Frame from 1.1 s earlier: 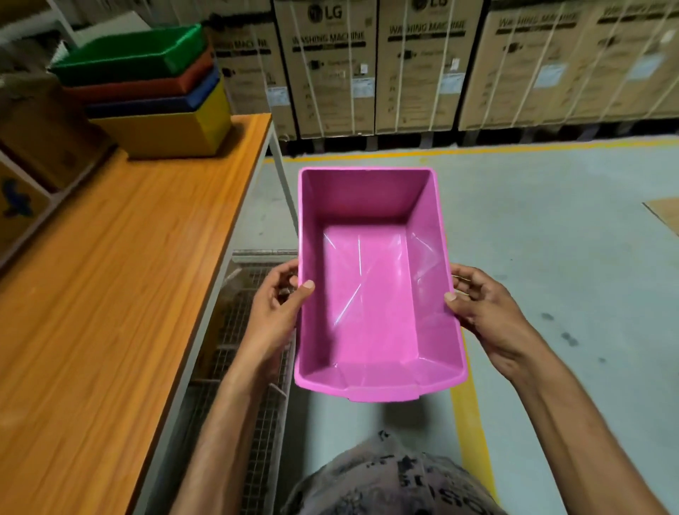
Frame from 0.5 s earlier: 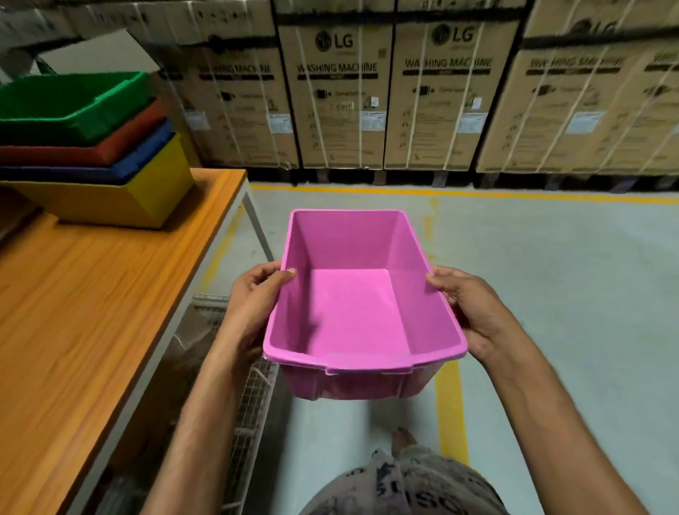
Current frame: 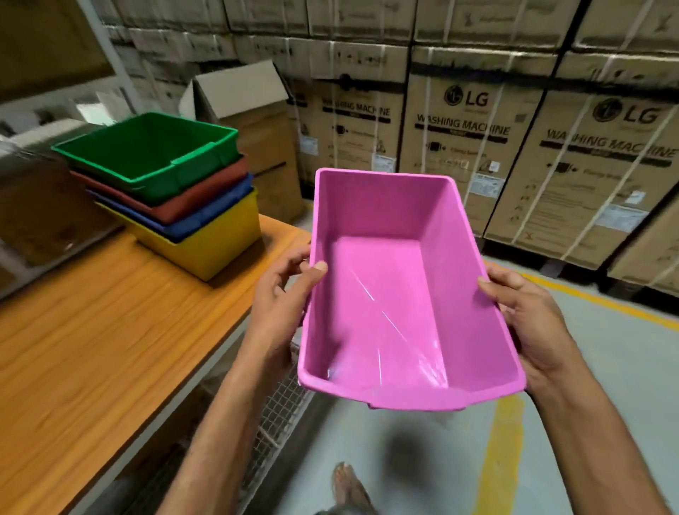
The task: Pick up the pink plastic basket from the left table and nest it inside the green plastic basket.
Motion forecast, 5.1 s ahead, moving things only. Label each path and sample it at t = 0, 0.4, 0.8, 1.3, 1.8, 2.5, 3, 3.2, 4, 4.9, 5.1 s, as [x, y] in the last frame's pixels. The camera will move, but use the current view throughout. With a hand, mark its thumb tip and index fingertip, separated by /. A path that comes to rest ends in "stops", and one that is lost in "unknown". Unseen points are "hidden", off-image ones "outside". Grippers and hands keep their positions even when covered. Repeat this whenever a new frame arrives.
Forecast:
pink plastic basket: [398, 292] [326, 148] [227, 55] outside outside [146, 17] outside outside [125, 80] [148, 121] [150, 125]
left hand: [321, 265]/[324, 249] [253, 142]/[245, 121] [134, 44]/[117, 22] outside/[60, 11] outside outside outside outside [14, 47]/[18, 55] [73, 114]/[74, 125] [79, 121]/[76, 133]
right hand: [474, 285]/[466, 269] [401, 139]/[393, 123] [290, 41]/[279, 26] [231, 29]/[225, 15] [209, 26]/outside outside outside outside [148, 32]/[145, 28] [175, 87]/[170, 85] [176, 90]/[174, 89]

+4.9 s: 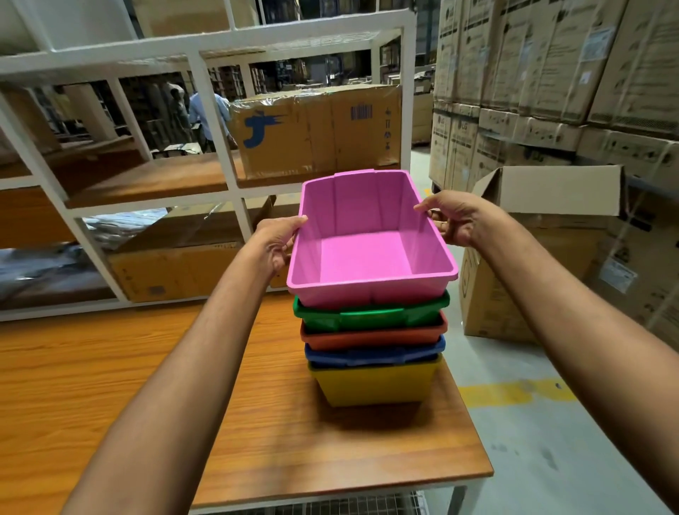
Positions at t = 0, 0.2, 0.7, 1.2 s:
pink plastic basket: [367, 240] [366, 245] [365, 254] [367, 256]
left hand: [308, 220]/[309, 226] [310, 226]/[307, 231] [309, 232]/[310, 242] [295, 255]/[294, 248]
right hand: [415, 215]/[413, 211] [414, 219]/[412, 217] [414, 231]/[413, 230] [425, 236]/[421, 236]

